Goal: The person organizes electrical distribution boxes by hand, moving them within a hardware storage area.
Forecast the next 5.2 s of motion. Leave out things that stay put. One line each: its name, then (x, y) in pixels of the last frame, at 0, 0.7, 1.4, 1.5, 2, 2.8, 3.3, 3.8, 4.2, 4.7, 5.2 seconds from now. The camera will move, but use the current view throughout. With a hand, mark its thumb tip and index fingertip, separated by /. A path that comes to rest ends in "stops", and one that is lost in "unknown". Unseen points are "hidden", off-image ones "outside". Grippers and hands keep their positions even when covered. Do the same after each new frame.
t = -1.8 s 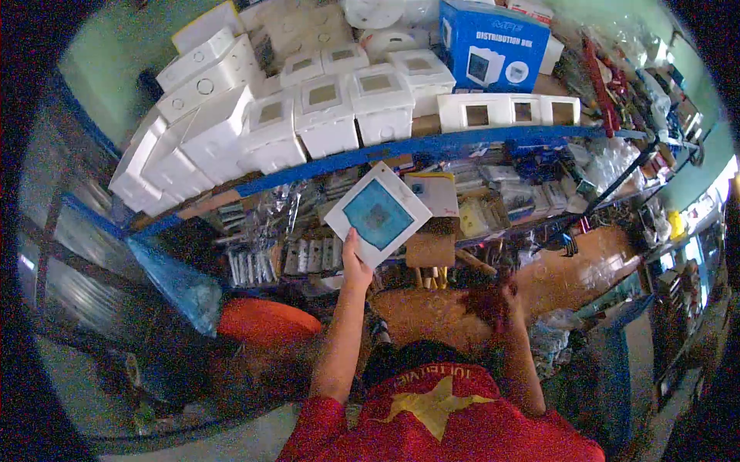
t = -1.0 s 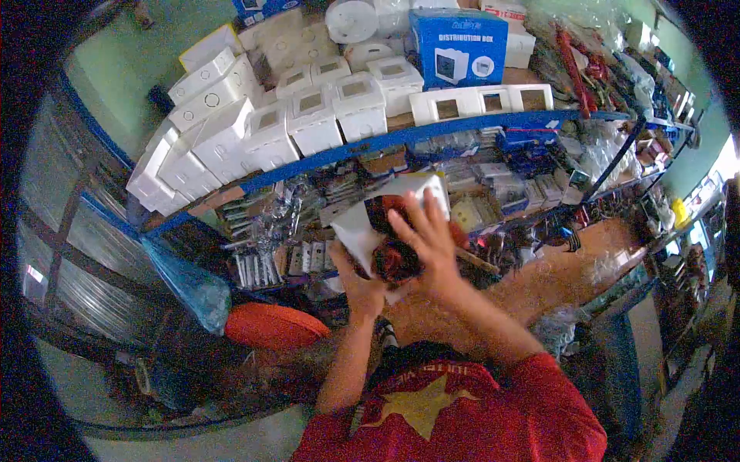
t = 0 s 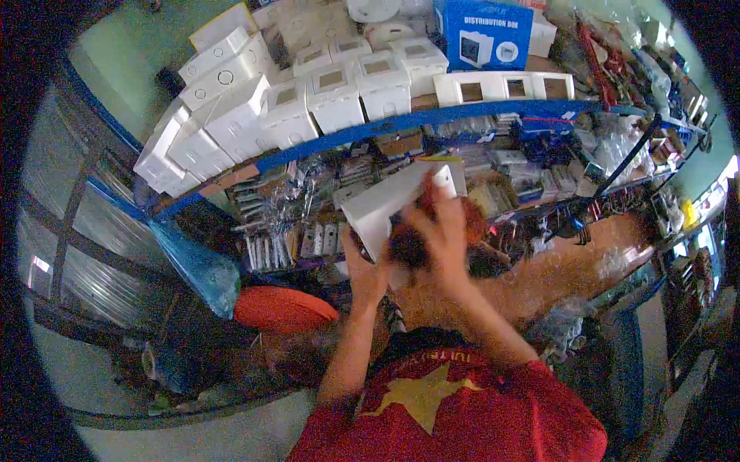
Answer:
white distribution box with blue cover: (395, 222) (387, 235) (409, 243) (405, 239) (428, 239) (412, 263) (422, 271) (372, 277) (348, 244) (361, 266) (390, 252)
dark red cleaning cloth: (428, 234) (463, 205) (485, 219) (478, 220) (496, 225) (437, 205) (463, 217) (405, 227) (414, 293) (409, 229) (447, 308)
left hand: (392, 243)/(354, 217) (358, 263)/(342, 237) (428, 295)/(369, 238) (429, 296)/(363, 232) (438, 287)/(375, 230) (414, 295)/(389, 247) (410, 317)/(367, 258) (333, 291)/(348, 254) (304, 277)/(331, 234) (323, 275)/(341, 247) (348, 267)/(367, 242)
right hand: (415, 229)/(415, 201) (446, 218)/(452, 194) (473, 231)/(481, 194) (474, 225)/(481, 189) (482, 233)/(491, 214) (428, 217)/(426, 194) (458, 217)/(443, 216) (411, 258)/(398, 196) (410, 288)/(399, 235) (376, 151)/(375, 121) (437, 299)/(471, 250)

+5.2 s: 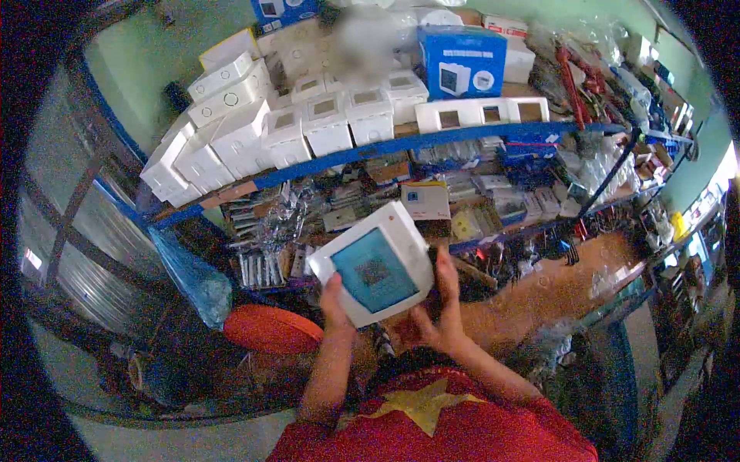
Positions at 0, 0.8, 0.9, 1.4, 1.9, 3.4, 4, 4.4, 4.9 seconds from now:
white distribution box with blue cover: (373, 264) (392, 239) (402, 232) (415, 250) (373, 281) (368, 238) (376, 227) (362, 245) (381, 277)
dark red cleaning cloth: (423, 312) (454, 237) (428, 276) (481, 279) (431, 260) (430, 289) (405, 307) (407, 315) (451, 287)
left hand: (334, 276)/(352, 256) (359, 264)/(385, 240) (358, 256)/(387, 234) (355, 256)/(377, 239) (339, 287)/(362, 256) (326, 250)/(356, 228) (329, 260)/(363, 236) (318, 287)/(342, 257) (340, 276)/(342, 258)
right hand: (415, 305)/(445, 259) (430, 255)/(467, 205) (401, 293)/(442, 246) (441, 289)/(465, 229) (401, 247)/(406, 200) (435, 274)/(427, 250) (404, 285)/(395, 266) (398, 286)/(413, 252) (432, 262)/(422, 239)

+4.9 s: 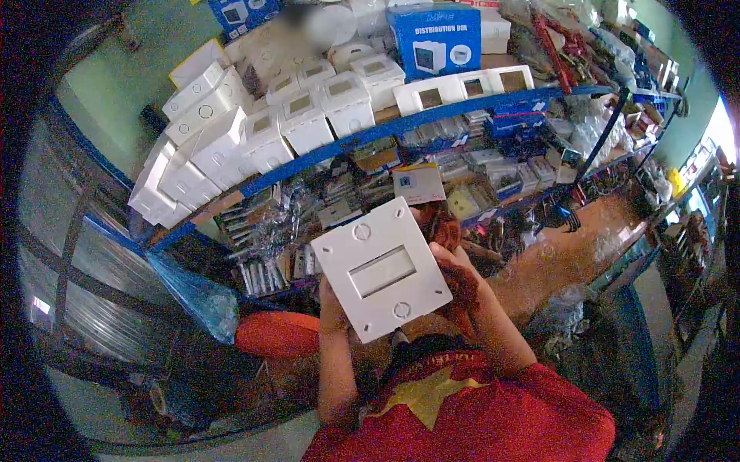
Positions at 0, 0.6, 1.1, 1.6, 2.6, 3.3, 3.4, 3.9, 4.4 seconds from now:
white distribution box with blue cover: (380, 269) (364, 296) (376, 311) (413, 292) (405, 313) (441, 260) (438, 246) (428, 238) (436, 232)
dark red cleaning cloth: (453, 271) (439, 296) (411, 322) (425, 252) (465, 288) (455, 310) (451, 297) (439, 283) (442, 275)
left hand: (340, 274)/(340, 255) (361, 314)/(315, 287) (346, 329)/(354, 298) (377, 307)/(377, 281) (391, 335)/(385, 278) (416, 217)/(391, 192) (413, 220)/(392, 195) (392, 226)/(395, 210) (400, 220)/(400, 219)
right hand: (431, 248)/(418, 225) (409, 303)/(410, 264) (404, 334)/(388, 293) (401, 241)/(406, 232) (444, 279)/(443, 250) (463, 268)/(456, 267) (461, 255)/(450, 256) (448, 248)/(449, 252) (458, 242)/(455, 250)

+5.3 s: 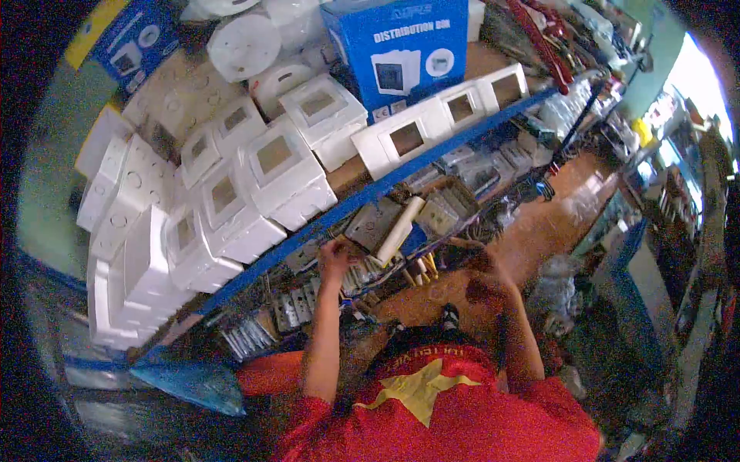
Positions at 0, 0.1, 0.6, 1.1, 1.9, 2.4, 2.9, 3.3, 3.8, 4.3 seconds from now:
dark red cleaning cloth: (483, 286) (466, 271) (438, 247) (437, 253) (429, 259) (427, 256) (421, 254) (417, 246) (404, 247) (384, 277)
white and yellow cardboard carton: (385, 229) (381, 231) (384, 246) (401, 243) (392, 234) (391, 233) (384, 235) (381, 234) (366, 240) (358, 247)
left hand: (347, 244)/(346, 241) (344, 246)/(342, 242) (381, 272)/(368, 244) (390, 270)/(376, 229) (393, 262)/(388, 248) (407, 256)/(385, 229) (400, 252)/(380, 225) (394, 253)/(386, 235) (376, 249)/(364, 239) (362, 256)/(350, 252)
right hand: (466, 267)/(467, 242) (448, 262)/(448, 226) (408, 240)/(408, 221) (424, 236)/(431, 211) (407, 249)/(429, 214) (414, 242)/(426, 211) (409, 228)/(418, 213) (404, 218)/(415, 206) (376, 219)/(394, 212) (369, 277)/(388, 236)

